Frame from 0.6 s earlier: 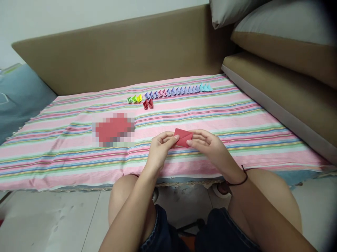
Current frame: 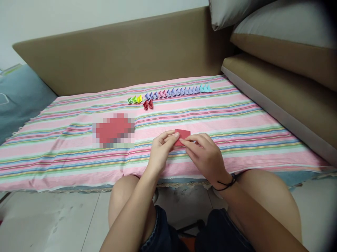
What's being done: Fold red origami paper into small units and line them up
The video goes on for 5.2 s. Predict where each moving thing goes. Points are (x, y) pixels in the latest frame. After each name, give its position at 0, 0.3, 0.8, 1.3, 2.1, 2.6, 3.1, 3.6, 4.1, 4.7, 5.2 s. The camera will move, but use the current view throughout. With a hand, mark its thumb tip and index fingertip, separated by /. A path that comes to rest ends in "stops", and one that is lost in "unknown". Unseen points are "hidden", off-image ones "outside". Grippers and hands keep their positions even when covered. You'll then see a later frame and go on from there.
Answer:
red origami paper piece: (182, 137) (181, 142) (184, 138) (186, 135) (186, 136) (186, 137) (188, 138) (190, 143) (190, 143) (189, 142) (188, 146)
left hand: (179, 134)/(180, 133) (180, 137)/(182, 134) (183, 142)/(183, 138) (182, 141)/(183, 140) (183, 139)/(182, 134) (184, 139)/(180, 134) (185, 140)/(184, 135) (195, 146)/(184, 134) (191, 142)/(184, 144) (184, 137)/(185, 141) (193, 151)/(189, 146)
right hand: (189, 146)/(179, 142) (192, 143)/(183, 141) (195, 141)/(189, 140) (194, 139)/(194, 136) (193, 140)/(195, 138) (191, 141)/(195, 141) (191, 141)/(195, 134) (193, 137)/(193, 138) (193, 136)/(193, 136) (194, 136)/(193, 136) (189, 141)/(188, 142)

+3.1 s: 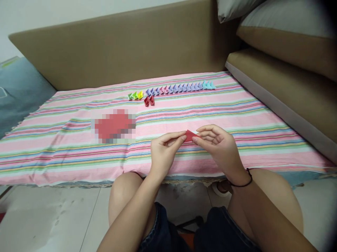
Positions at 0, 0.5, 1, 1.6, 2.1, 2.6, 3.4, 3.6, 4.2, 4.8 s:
red origami paper piece: (190, 136) (193, 141) (192, 141) (192, 139) (190, 144) (186, 137) (185, 138) stops
left hand: (187, 137)/(186, 133) (197, 144)/(186, 131) (193, 139)/(186, 142) (186, 134)/(187, 139) (195, 148)/(190, 143) (189, 139)/(185, 137) (189, 140)/(184, 137) (189, 140)/(184, 138) (188, 139)/(184, 136) (191, 145)/(188, 138)
right hand: (193, 139)/(197, 132) (196, 134)/(195, 135) (195, 133)/(195, 133) (196, 133)/(196, 133) (191, 139)/(190, 139) (188, 141)/(189, 135) (192, 139)/(191, 131) (193, 139)/(191, 133) (194, 136)/(194, 144) (190, 140)/(191, 145)

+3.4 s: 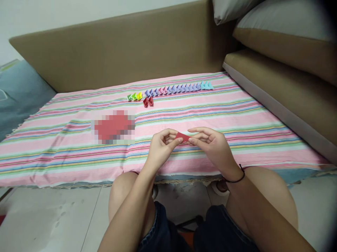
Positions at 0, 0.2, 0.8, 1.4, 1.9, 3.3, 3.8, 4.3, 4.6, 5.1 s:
left hand: (186, 139)/(182, 137) (186, 139)/(182, 137) (185, 139)/(182, 136) (188, 144)/(186, 138) (188, 142)/(186, 139) (184, 136)/(185, 132) (184, 138)/(185, 131) (184, 141)/(190, 133) (183, 139)/(188, 133) (183, 140)/(181, 133)
right hand: (190, 138)/(189, 130) (190, 138)/(188, 133) (191, 136)/(191, 144) (187, 140)/(189, 145) (187, 139)/(186, 145) (185, 138)/(182, 132) (187, 138)/(183, 132) (192, 138)/(187, 136) (194, 138)/(188, 135) (190, 139)/(182, 129)

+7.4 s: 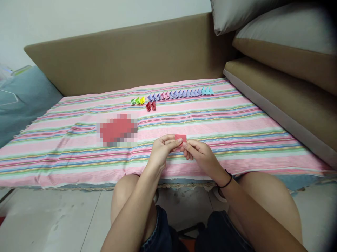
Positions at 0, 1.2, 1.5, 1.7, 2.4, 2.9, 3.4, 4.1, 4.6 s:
red origami paper piece: (181, 140) (177, 143) (179, 147) (178, 151) (183, 150) (185, 149) (185, 149) (185, 138) (183, 140)
left hand: (184, 139)/(181, 140) (187, 142)/(184, 142) (186, 142)/(183, 147) (187, 143)/(180, 148) (189, 145)/(185, 146) (188, 148)/(184, 148) (185, 146)/(184, 147) (188, 136)/(185, 149) (188, 140)/(185, 143)
right hand: (184, 143)/(182, 152) (181, 147)/(181, 156) (180, 151)/(182, 160) (183, 151)/(184, 161) (188, 151)/(191, 160) (190, 151)/(194, 159) (190, 151)/(192, 157) (188, 141)/(188, 152) (187, 143)/(186, 154)

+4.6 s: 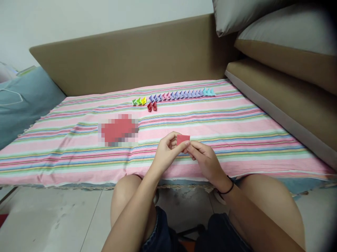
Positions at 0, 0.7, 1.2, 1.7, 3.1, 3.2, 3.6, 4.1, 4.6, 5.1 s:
red origami paper piece: (183, 141) (180, 147) (185, 146) (186, 145) (192, 143) (193, 143) (193, 144) (190, 143) (190, 144) (187, 148)
left hand: (189, 141)/(185, 144) (185, 142)/(183, 141) (185, 143)/(186, 139) (185, 142)/(187, 143) (193, 153)/(189, 146) (190, 151)/(186, 148) (185, 148)/(183, 152) (183, 148)/(184, 149) (189, 150)/(186, 149) (190, 153)/(191, 146)
right hand: (187, 145)/(186, 155) (184, 148)/(185, 158) (186, 144)/(186, 141) (189, 142)/(188, 142) (200, 141)/(195, 133) (202, 142)/(196, 132) (205, 145)/(196, 134) (199, 148)/(196, 148) (199, 146)/(196, 148) (199, 148)/(190, 152)

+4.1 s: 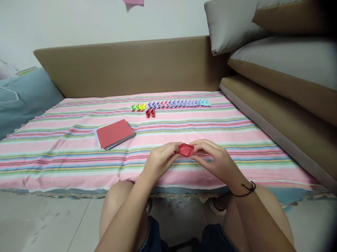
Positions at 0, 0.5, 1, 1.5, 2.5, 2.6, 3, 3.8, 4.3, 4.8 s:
left hand: (180, 154)/(180, 155) (185, 157)/(182, 156) (186, 159)/(187, 153) (182, 155)/(186, 158) (191, 161)/(186, 156) (191, 164)/(188, 158) (183, 154)/(180, 155) (187, 155)/(182, 145) (188, 153)/(183, 148) (189, 153)/(183, 148)
right hand: (194, 155)/(192, 155) (195, 153)/(192, 155) (194, 156)/(186, 159) (194, 156)/(184, 158) (193, 151)/(187, 148) (197, 150)/(190, 147) (196, 153)/(192, 154) (188, 158)/(193, 154) (189, 153)/(195, 152) (190, 150)/(197, 142)

